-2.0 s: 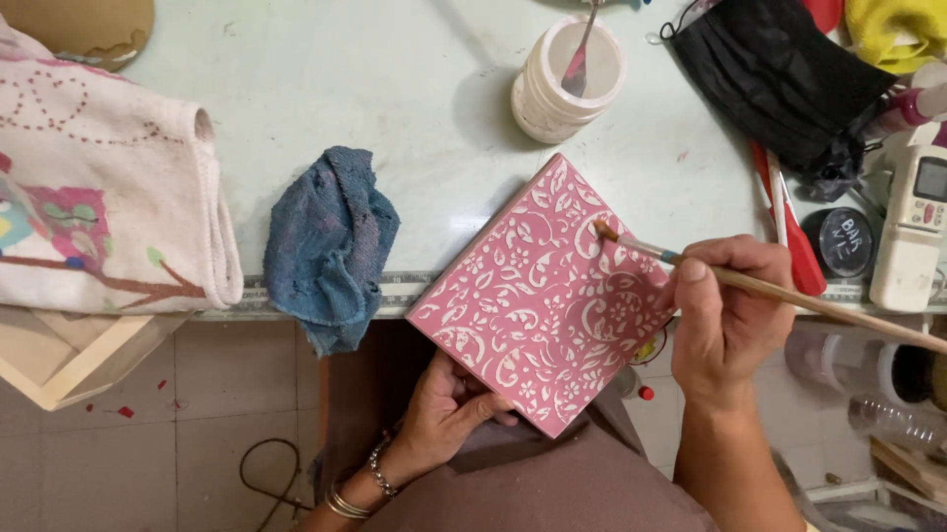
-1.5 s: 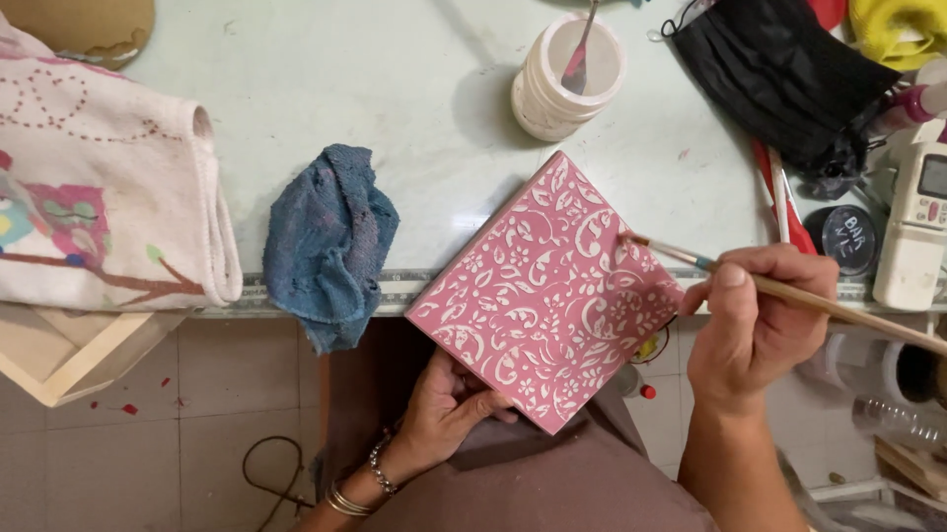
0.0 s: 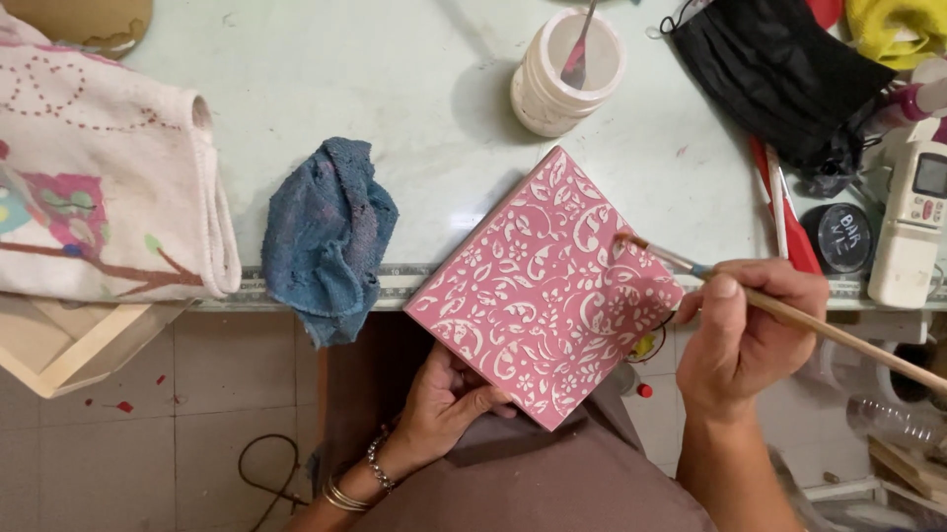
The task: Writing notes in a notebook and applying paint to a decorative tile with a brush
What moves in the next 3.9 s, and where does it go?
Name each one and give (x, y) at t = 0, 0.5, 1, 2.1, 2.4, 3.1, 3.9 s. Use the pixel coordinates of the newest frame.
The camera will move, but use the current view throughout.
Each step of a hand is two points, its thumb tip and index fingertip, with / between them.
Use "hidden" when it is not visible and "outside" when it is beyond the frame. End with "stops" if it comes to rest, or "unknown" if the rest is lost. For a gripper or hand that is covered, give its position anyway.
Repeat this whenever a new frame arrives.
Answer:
long wooden paintbrush: (784, 310) (778, 317) (773, 319) (757, 327) (746, 323) (737, 328) (736, 330)
right hand: (726, 281)/(739, 282) (710, 283)/(716, 289) (695, 286)/(706, 288) (679, 297)/(692, 299) (668, 298)/(677, 302) (654, 301)/(665, 299) (657, 297)/(669, 298)

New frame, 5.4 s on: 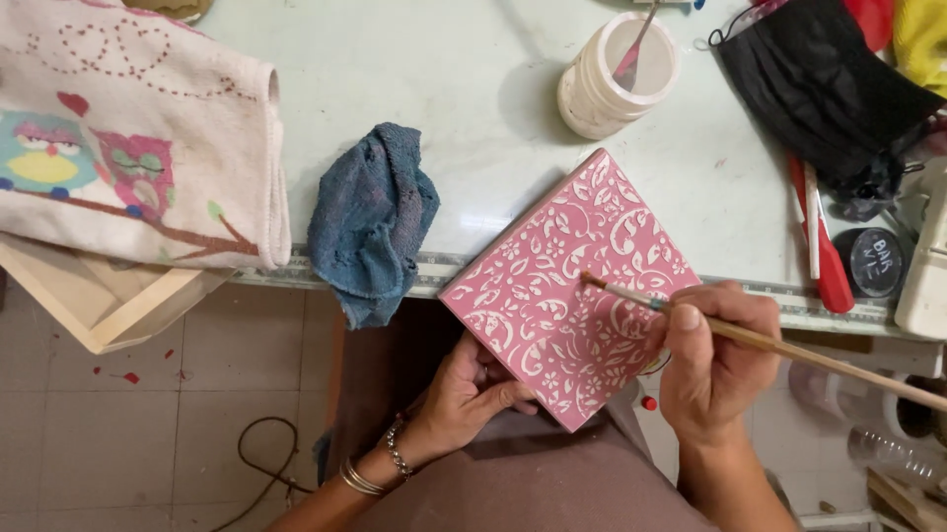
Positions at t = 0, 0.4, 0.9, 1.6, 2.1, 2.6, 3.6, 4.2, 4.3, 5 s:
long wooden paintbrush: (767, 343) (740, 369) (755, 366) (720, 70) (829, 196) (745, 401) (722, 387) (694, 421) (705, 406) (682, 385)
right hand: (684, 312)/(691, 313) (666, 330)/(666, 338) (690, 322)/(698, 325) (664, 62)/(668, 55) (814, 185)/(811, 184) (688, 369)/(691, 364) (672, 362)/(671, 357) (639, 395)/(642, 386) (638, 386)/(642, 381) (629, 377)/(628, 371)

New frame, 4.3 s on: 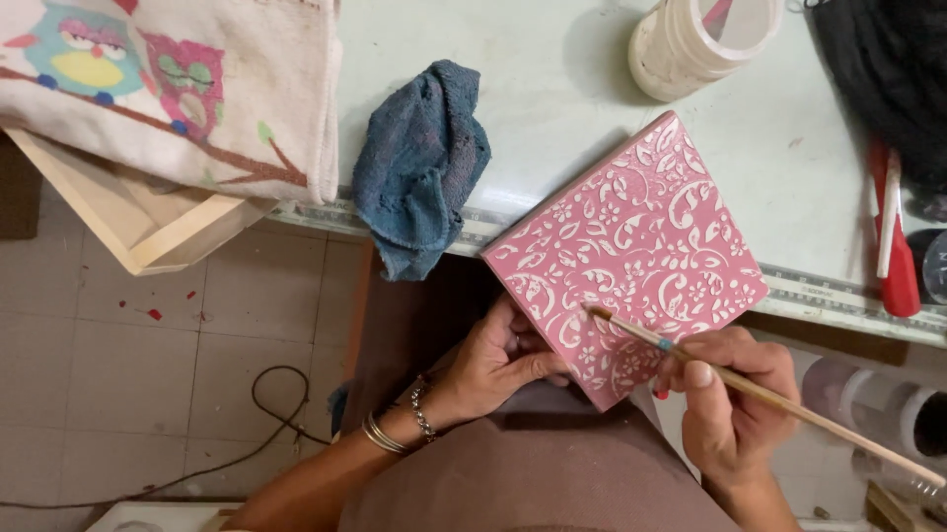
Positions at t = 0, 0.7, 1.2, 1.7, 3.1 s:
long wooden paintbrush: (765, 396) (741, 372) (761, 388) (765, 411) (783, 426)
right hand: (691, 369)/(694, 363) (682, 357)/(678, 351) (692, 371)/(688, 366) (685, 382)/(686, 373) (704, 379)/(708, 377)

